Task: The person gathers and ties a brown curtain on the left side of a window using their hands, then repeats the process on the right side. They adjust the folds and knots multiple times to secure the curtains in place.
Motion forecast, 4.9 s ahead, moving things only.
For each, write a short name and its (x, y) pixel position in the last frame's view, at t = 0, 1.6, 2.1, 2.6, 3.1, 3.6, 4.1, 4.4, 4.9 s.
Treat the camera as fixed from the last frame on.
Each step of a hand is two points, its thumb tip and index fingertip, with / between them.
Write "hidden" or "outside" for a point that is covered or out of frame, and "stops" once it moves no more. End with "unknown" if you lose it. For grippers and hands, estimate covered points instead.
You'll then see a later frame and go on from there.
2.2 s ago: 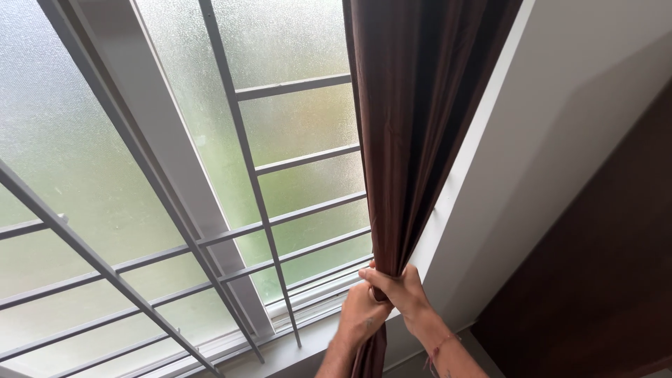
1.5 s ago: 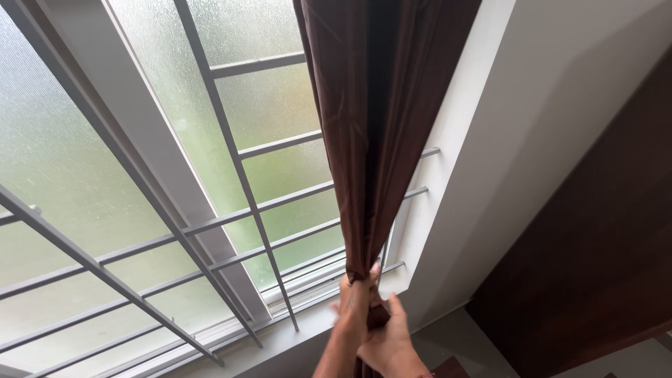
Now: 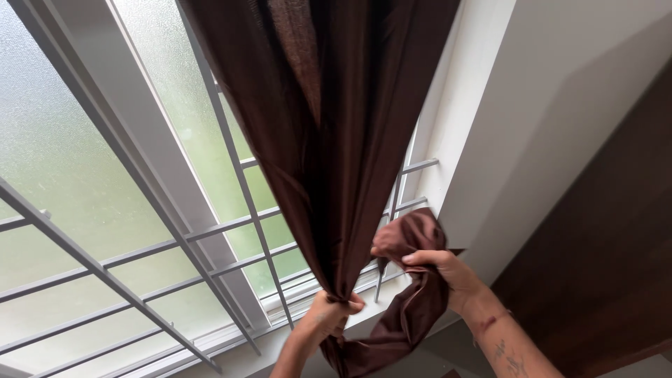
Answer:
brown eyelet curtain: (331, 158) (336, 167) (339, 165) (338, 166) (336, 163) (333, 167) (346, 170) (352, 172) (357, 166)
right hand: (412, 255)/(403, 256) (350, 262)/(358, 256) (353, 256)/(358, 257) (389, 266)/(372, 274) (370, 321)/(359, 317) (352, 314)/(343, 313) (361, 292)/(358, 280) (373, 301)/(381, 297) (354, 341)/(349, 313)

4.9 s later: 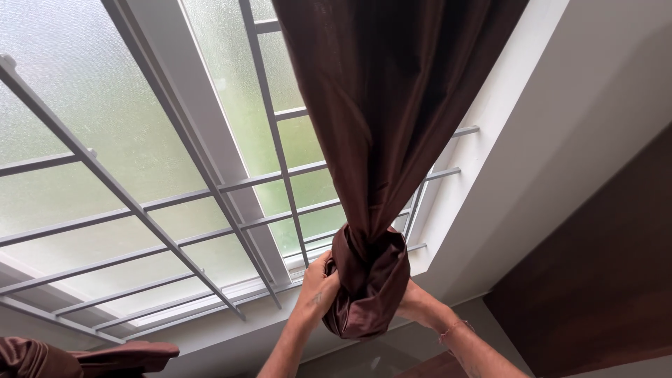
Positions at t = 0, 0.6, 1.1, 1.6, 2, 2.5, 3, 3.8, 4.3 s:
brown eyelet curtain: (383, 136) (388, 148) (380, 146) (382, 147) (386, 140) (400, 149) (402, 154) (394, 160) (406, 143)
left hand: (351, 262)/(347, 253) (361, 303)/(360, 286) (348, 300)/(352, 298) (339, 285)/(333, 274) (340, 265)/(344, 269) (351, 270)/(353, 268) (358, 286)/(349, 271) (368, 292)/(348, 272) (387, 314)/(350, 230)
right hand: (367, 308)/(363, 282) (381, 303)/(388, 286) (399, 303)/(395, 301) (391, 310)/(392, 303) (364, 293)/(369, 278) (368, 287)/(373, 286) (370, 301)/(370, 299) (362, 286)/(369, 264) (354, 293)/(389, 231)

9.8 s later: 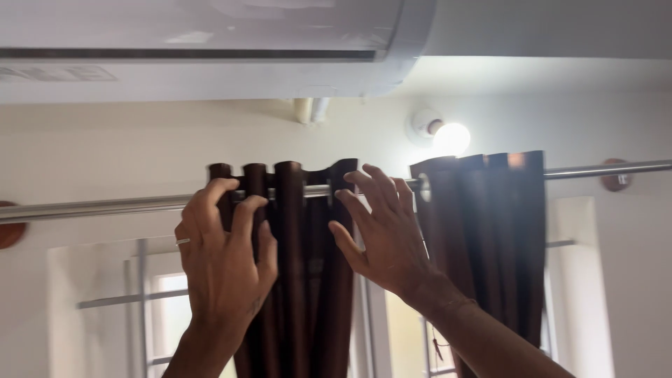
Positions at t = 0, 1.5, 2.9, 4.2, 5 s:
brown eyelet curtain: (488, 262) (518, 293) (559, 288) (496, 292) (476, 296)
brown eyelet curtain: (294, 273) (284, 301) stops
left hand: (266, 230)/(260, 203) (465, 251)/(430, 213) (559, 366)/(528, 301) (491, 367)/(477, 377) outside
right hand: (336, 228)/(344, 196) (492, 231)/(505, 195) (514, 240)/(514, 212) (456, 267)/(467, 284) (443, 281)/(462, 294)

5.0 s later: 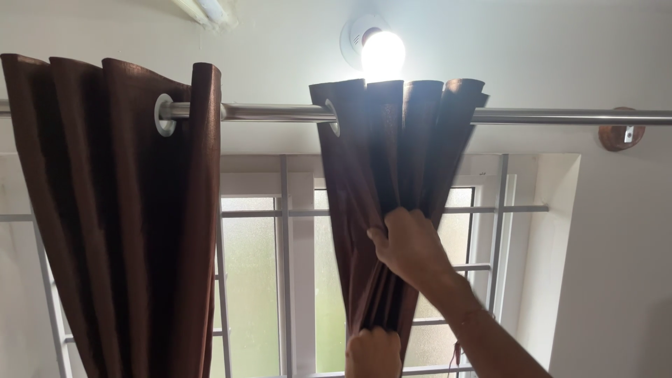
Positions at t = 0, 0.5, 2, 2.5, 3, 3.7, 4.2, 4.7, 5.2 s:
brown eyelet curtain: (386, 252) (395, 244) (435, 278) (325, 255) stops
brown eyelet curtain: (131, 231) (131, 231) (131, 231) (129, 268) (116, 261) (87, 247) (110, 231) (142, 235) (139, 246)
left hand: (390, 348)/(380, 353) (393, 365)/(387, 377) outside outside/(46, 306) outside (91, 288)/(23, 187) (153, 309)/(112, 229) (150, 308)/(138, 307) (149, 323)/(133, 332)
right hand: (370, 231)/(388, 247) (379, 253)/(396, 268) outside (125, 256)/(136, 226) (110, 232)/(116, 183) (14, 194)/outside (29, 202)/(22, 186) (1, 250)/(63, 198) (34, 209)/(72, 228)

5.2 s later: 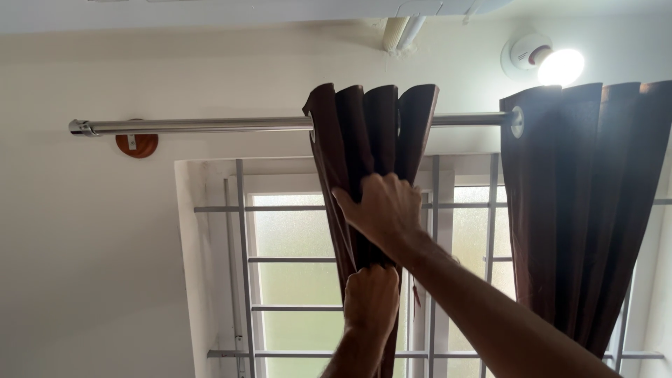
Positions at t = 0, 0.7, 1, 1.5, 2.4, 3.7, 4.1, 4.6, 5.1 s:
brown eyelet curtain: (368, 231) (376, 249) (371, 251) (379, 251) (390, 262) (403, 287) (395, 300) (383, 325) (384, 339)
left hand: (388, 288)/(381, 293) (387, 324)/(384, 326) (379, 365)/(377, 367) (395, 364)/outside outside outside outside outside outside
right hand: (343, 198)/(365, 212) (345, 193)/(365, 205) (343, 209)/(361, 221) (346, 265)/(367, 274) (357, 307)/(369, 323) outside outside outside outside

